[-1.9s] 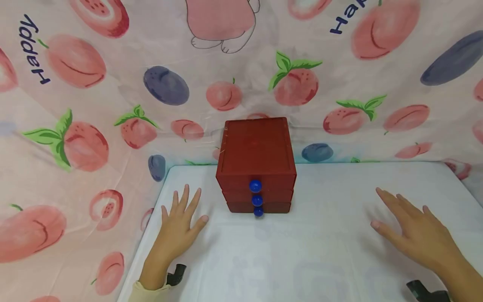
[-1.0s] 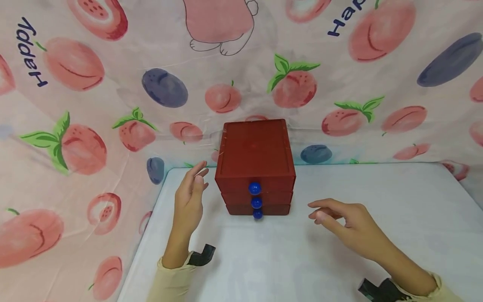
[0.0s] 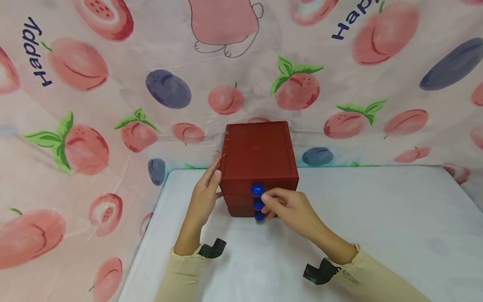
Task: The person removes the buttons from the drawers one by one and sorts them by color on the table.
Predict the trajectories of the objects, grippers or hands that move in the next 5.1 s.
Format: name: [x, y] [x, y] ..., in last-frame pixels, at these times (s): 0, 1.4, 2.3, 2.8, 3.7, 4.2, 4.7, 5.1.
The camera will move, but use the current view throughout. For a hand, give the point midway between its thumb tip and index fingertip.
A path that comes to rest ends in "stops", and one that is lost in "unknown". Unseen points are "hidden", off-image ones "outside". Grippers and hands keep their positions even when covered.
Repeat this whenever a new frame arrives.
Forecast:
red drawer with blue knob: [258, 188] [258, 187] [259, 190] [257, 198] [258, 204] stops
right hand: [263, 199] [254, 197] [255, 207] [255, 220] [254, 232] [254, 233] [255, 233] [260, 234]

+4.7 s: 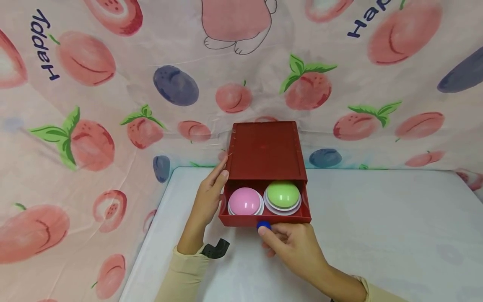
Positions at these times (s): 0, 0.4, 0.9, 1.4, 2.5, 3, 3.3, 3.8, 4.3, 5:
green button with white base: [282, 197] [282, 197] [282, 197] [281, 198] [280, 200] [281, 202] [281, 203] [281, 203] [280, 204] [293, 190]
right hand: [261, 235] [267, 237] [287, 207] [283, 196] [273, 199] [280, 201] [282, 203] [280, 204] [281, 202] [292, 188]

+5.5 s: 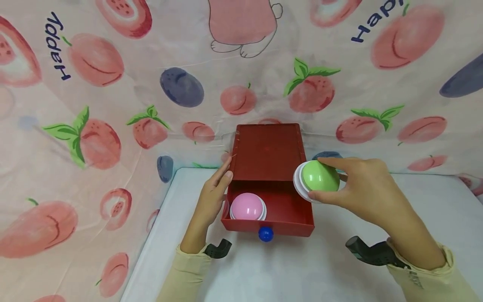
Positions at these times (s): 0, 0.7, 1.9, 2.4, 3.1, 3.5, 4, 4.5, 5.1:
green button with white base: [317, 180] [334, 168] [324, 185] [323, 192] stops
right hand: [314, 179] [333, 167] [323, 183] [320, 191] [322, 192] [323, 193] [327, 187] [327, 179] [303, 188]

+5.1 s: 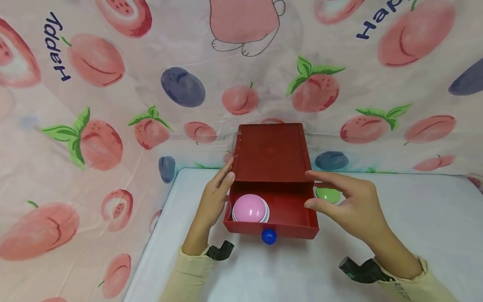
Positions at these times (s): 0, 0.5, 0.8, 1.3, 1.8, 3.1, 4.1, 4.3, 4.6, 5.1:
pink button with white base: [251, 209] [251, 209] [251, 209] [251, 209] [250, 209] [251, 205] [259, 205] [260, 206] [265, 203] [285, 198]
right hand: [307, 189] [274, 195] [262, 199] [254, 203] [253, 208] [252, 204] [258, 206] [258, 207] [265, 202] [285, 198]

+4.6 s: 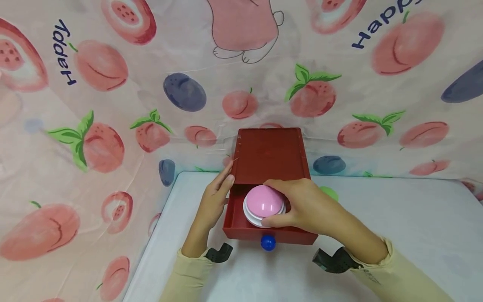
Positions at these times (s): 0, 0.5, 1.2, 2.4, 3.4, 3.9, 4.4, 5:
pink button with white base: [264, 205] [283, 200] [312, 193] [341, 212] [335, 227] stops
right hand: [263, 204] [284, 200] [314, 194] [341, 211] [334, 225] [332, 225] stops

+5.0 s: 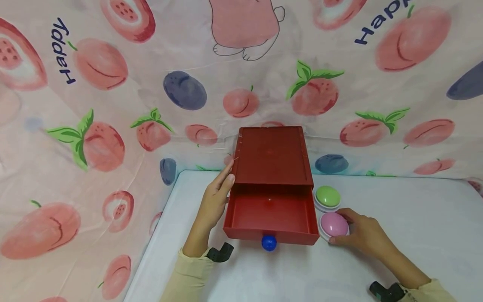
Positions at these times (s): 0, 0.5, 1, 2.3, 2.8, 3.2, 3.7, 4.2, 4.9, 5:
red drawer with blue knob: [271, 217] [271, 217] [271, 217] [271, 217] [271, 217] [271, 215] [271, 205] [272, 201] stops
right hand: [331, 227] [333, 226] [336, 211] [270, 226] [270, 233] [270, 230] [271, 212] [273, 202] [275, 224] [274, 224]

